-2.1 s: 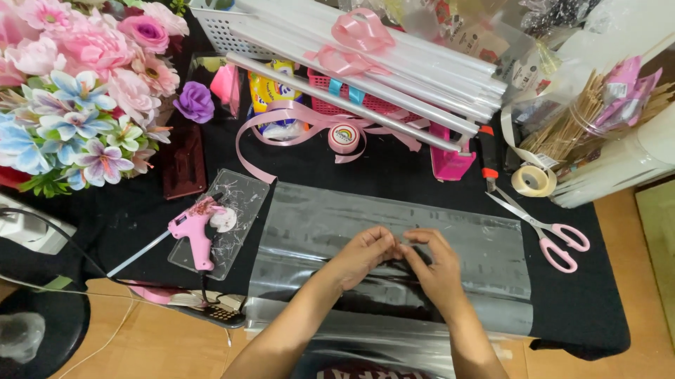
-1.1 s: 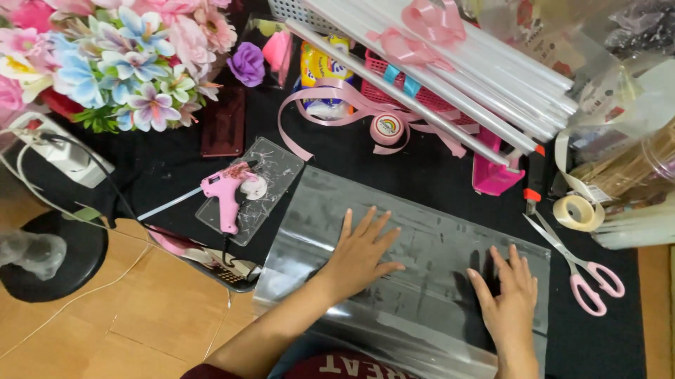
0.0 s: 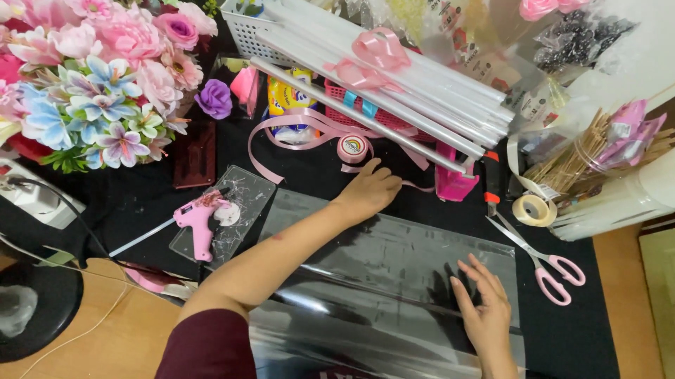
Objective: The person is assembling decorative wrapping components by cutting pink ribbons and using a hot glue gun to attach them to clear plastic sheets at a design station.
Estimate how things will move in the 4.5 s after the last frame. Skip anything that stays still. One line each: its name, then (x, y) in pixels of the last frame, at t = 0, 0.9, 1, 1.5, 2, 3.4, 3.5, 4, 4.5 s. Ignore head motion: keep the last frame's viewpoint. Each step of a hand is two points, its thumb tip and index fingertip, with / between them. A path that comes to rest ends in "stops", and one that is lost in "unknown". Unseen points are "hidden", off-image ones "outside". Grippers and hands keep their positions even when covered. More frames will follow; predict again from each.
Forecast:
short pink ribbon strip: hidden hidden hidden hidden (359, 110) (452, 227) (451, 229) (395, 244) (398, 246)
left hand: (385, 185)/(393, 187) (361, 154)/(368, 151) (329, 139)/(340, 131) (322, 119)/(320, 124) (339, 98)/(347, 90) (427, 272)/(429, 239) (427, 284)/(427, 243) (402, 241)/(411, 238) (405, 242)/(411, 261)
right hand: (455, 283)/(459, 266) (454, 286)/(454, 271) (456, 287)/(457, 273) (454, 286)/(453, 271) (459, 284)/(458, 269) (451, 235)/(451, 213) (449, 235)/(444, 216) (409, 266)/(419, 254) (403, 269)/(400, 273)

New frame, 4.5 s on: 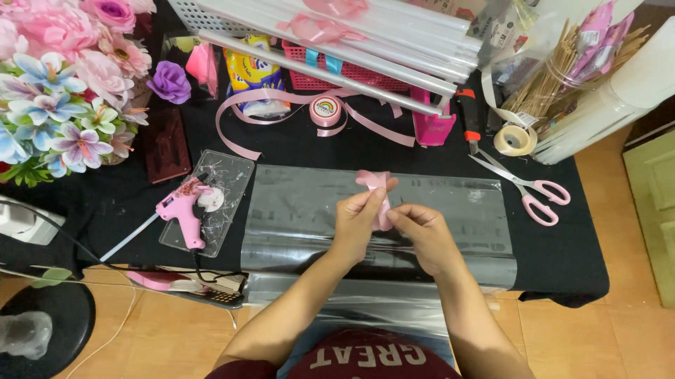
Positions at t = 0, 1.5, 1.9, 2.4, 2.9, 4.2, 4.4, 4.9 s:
pink-handled scissors: (526, 186) (520, 183) (527, 202) (448, 255) (429, 235) (430, 229) (428, 225) (430, 221)
short pink ribbon strip: (378, 191) (376, 176) (373, 174) (374, 175) (391, 192) (399, 199) (400, 202) (402, 208)
left hand: (383, 185)/(393, 203) (372, 177)/(385, 178) (368, 176)/(385, 180) (368, 179)/(387, 176) (384, 198)/(375, 212) (391, 202)/(402, 213) (392, 209)/(402, 219) (392, 212)/(402, 221)
right hand: (386, 212)/(384, 216) (540, 199)/(546, 185) (537, 232)/(555, 213) (475, 287)/(450, 293) (466, 262)/(429, 268) (472, 257)/(431, 267) (474, 249)/(428, 266) (471, 250)/(428, 261)

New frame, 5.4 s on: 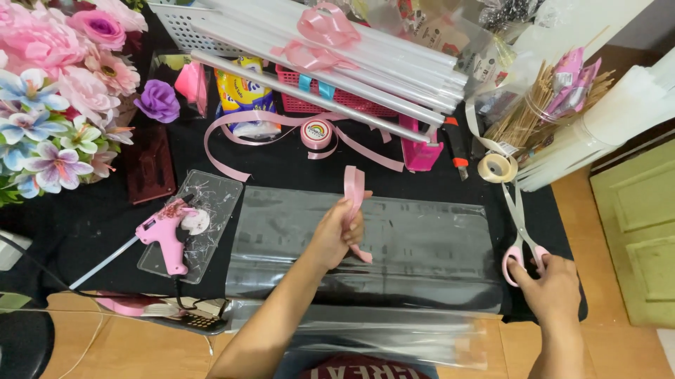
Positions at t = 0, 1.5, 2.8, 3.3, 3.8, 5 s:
short pink ribbon strip: (352, 196) (367, 219) (370, 270) (357, 275) (370, 233) (361, 212)
short pink ribbon strip: hidden (371, 183) (342, 183) (343, 148) (350, 153) (350, 153)
left hand: (353, 202)/(372, 194) (375, 213)/(372, 206) (364, 264)/(372, 248) (340, 264)/(353, 251) (357, 232)/(359, 229) (351, 218)/(354, 204)
right hand: (511, 264)/(536, 269) (369, 226)/(372, 224) (377, 259)/(369, 260) (350, 183)/(358, 170) (375, 246)/(374, 227) (373, 222)/(376, 219)

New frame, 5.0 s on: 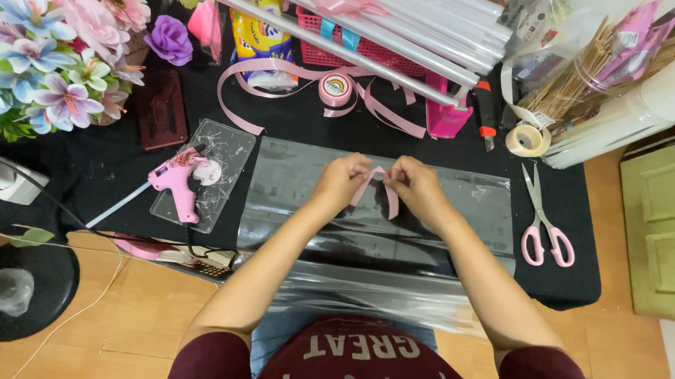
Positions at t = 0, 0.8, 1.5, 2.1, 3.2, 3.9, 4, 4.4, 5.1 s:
pink hot glue gun: (174, 178) (174, 178) (174, 178) (174, 178) (174, 178) (177, 175) (177, 176) (147, 154) (281, 189)
short pink ribbon strip: (378, 173) (372, 172) (370, 174) (372, 173) (365, 174) (361, 180) stops
left hand: (367, 177)/(371, 163) (363, 177)/(364, 164) (387, 237)/(374, 197) (387, 241)/(379, 200) (381, 239)/(371, 201) (197, 190)/(165, 200) (198, 190)/(170, 201) (175, 179)/(165, 181) (299, 215)/(297, 224)
right hand: (389, 184)/(393, 181) (380, 186)/(375, 184) (378, 194)/(368, 185) (382, 195)/(377, 189) (373, 203)/(361, 182) stops

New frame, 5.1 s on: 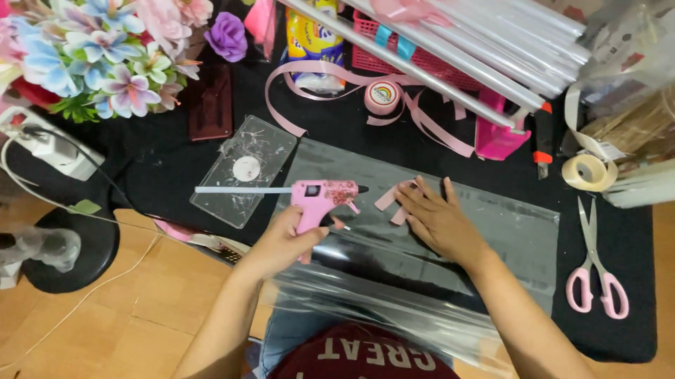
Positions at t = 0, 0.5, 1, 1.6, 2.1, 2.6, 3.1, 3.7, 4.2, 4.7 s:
pink hot glue gun: (317, 199) (358, 205) (364, 204) (365, 205) (365, 208) (362, 213) (383, 226) (385, 230) (381, 231) (358, 220)
left hand: (333, 228)/(330, 237) (362, 229)/(349, 196) (366, 227)/(354, 197) (368, 227)/(354, 196) (365, 229)/(357, 197) (369, 239)/(358, 198) (383, 248)/(375, 216) (385, 251)/(377, 222) (382, 252)/(374, 223) (370, 240)/(351, 212)

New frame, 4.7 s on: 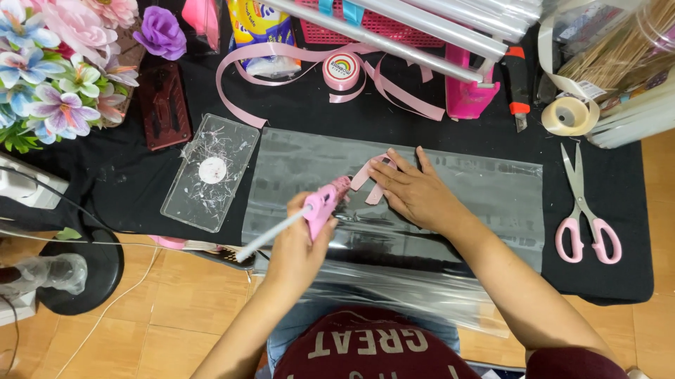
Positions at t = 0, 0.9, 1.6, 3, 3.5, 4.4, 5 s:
pink hot glue gun: (322, 205) (329, 196) (332, 197) (184, 165) stops
left hand: (338, 224)/(316, 198) (336, 215)/(321, 192) (337, 217)/(324, 191) (197, 171)/(181, 182) (297, 174)/(299, 157) (347, 174)/(348, 172) (383, 185)/(384, 201)
right hand: (384, 193)/(368, 172) (384, 192)/(368, 172) (384, 193)/(368, 172) (383, 192)/(364, 172) (382, 193)/(365, 172) (386, 191)/(367, 171) (388, 171)/(373, 163)

